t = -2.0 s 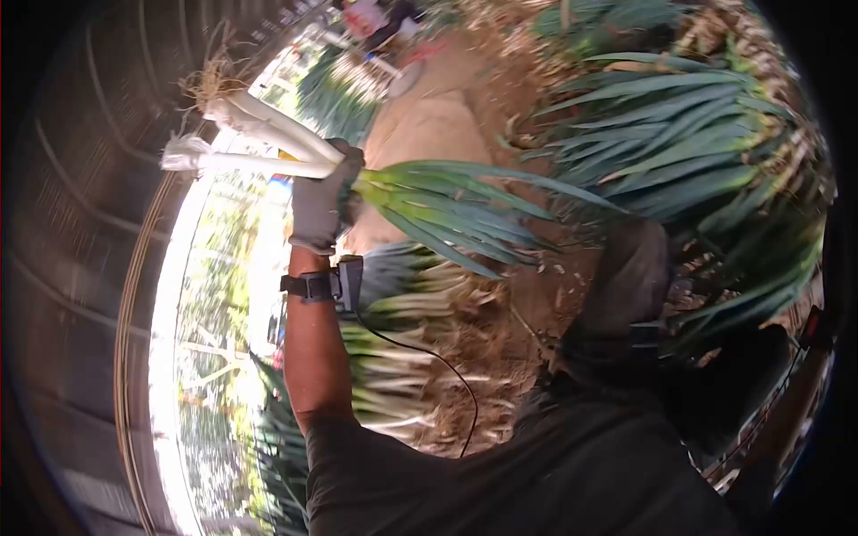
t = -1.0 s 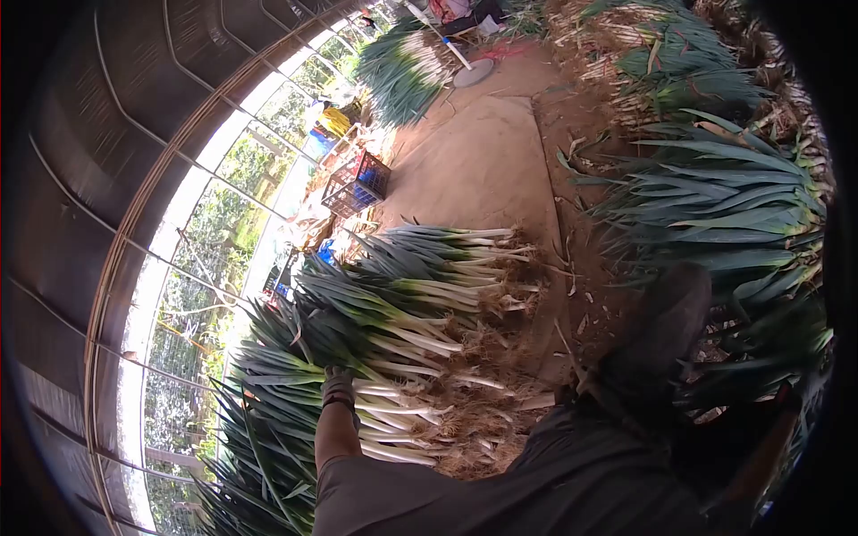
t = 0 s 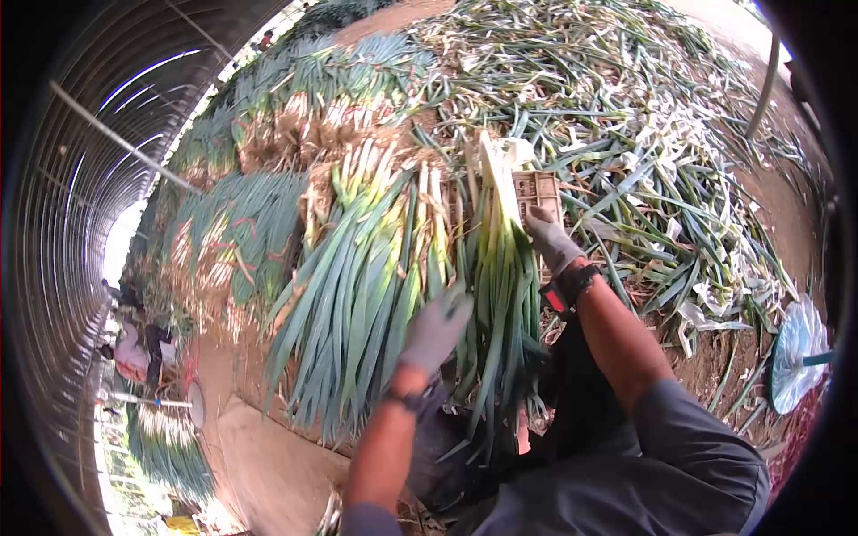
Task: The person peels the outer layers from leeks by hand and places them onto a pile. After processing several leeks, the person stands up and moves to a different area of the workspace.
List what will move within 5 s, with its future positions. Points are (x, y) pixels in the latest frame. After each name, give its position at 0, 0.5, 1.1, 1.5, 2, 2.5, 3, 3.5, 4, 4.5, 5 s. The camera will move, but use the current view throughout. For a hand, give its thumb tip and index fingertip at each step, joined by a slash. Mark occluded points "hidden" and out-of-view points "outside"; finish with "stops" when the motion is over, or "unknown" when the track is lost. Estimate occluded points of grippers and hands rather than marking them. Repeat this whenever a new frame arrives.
thick bunch of leeks: (504, 241) (505, 219) (507, 215) (488, 234) (449, 287) (466, 372) (387, 444) (360, 464) outside hidden outside
pair of leeks: hidden hidden hidden hidden (485, 266) (485, 266) (485, 266) (485, 266) (485, 266) (479, 284) (474, 300)
loose outer leek leaves: hidden (545, 137) (580, 142) (601, 163) (616, 176) (594, 144) (723, 236) hidden hidden hidden hidden
left hand: (466, 307)/(456, 293) (518, 207)/(507, 196) (532, 217)/(522, 176) (523, 232)/(518, 174) (489, 323)/(483, 243) (493, 411)/(480, 332) (402, 470)/(388, 421) (369, 493)/(341, 441) (232, 535)/(215, 521) unknown
right hand: (524, 215)/(528, 207) (521, 198)/(511, 206) (531, 190)/(500, 193) (553, 154)/(528, 149) (591, 157)/(562, 136) (607, 148)/(588, 135) (697, 188)/(688, 186) (447, 283)/(451, 264) (484, 252)/(465, 241) (407, 392)/(399, 395) (416, 394)/(407, 393)

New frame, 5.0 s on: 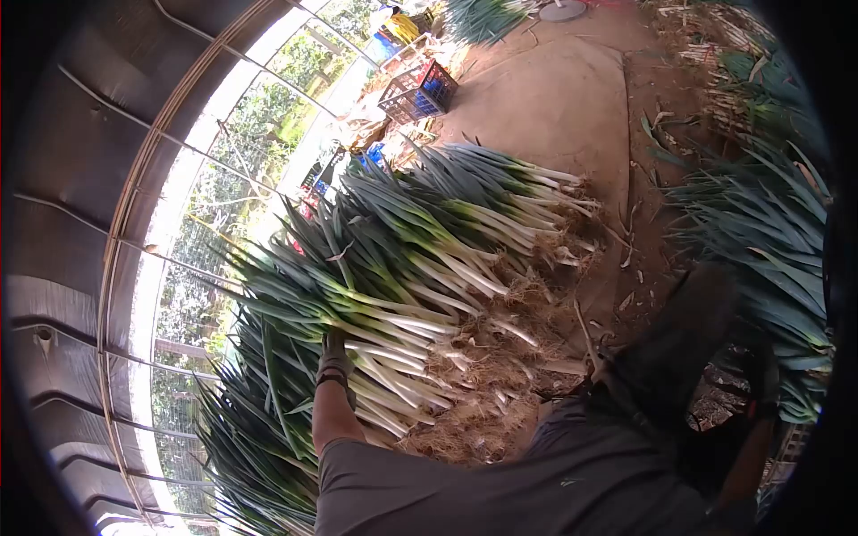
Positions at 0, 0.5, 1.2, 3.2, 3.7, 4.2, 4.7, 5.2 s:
thick bunch of leeks: (342, 314) (376, 313) hidden hidden hidden hidden hidden hidden
pair of leeks: (798, 411) (792, 403) (800, 411) hidden (693, 72) (410, 241) hidden hidden
left hand: (351, 358)/(343, 331) (353, 266)/(343, 259) (637, 120)/(641, 82) unknown
right hand: (764, 347)/(761, 331) (773, 376)/(774, 357) (785, 397)/(784, 373) unknown

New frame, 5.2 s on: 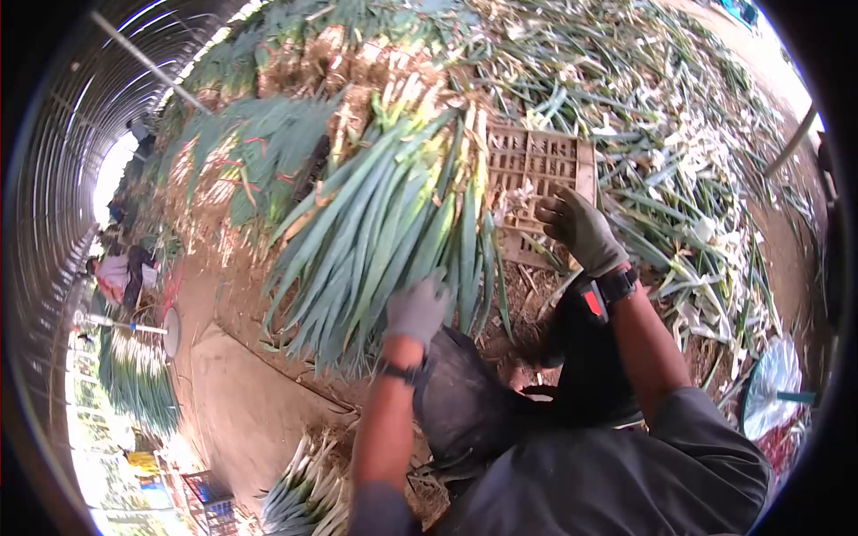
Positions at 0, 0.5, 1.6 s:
left hand: (448, 288)/(439, 272) (513, 273)/(508, 269) (542, 292)/(545, 279)
right hand: (568, 190)/(553, 190) (602, 192)/(589, 190) (652, 303)/(639, 299)

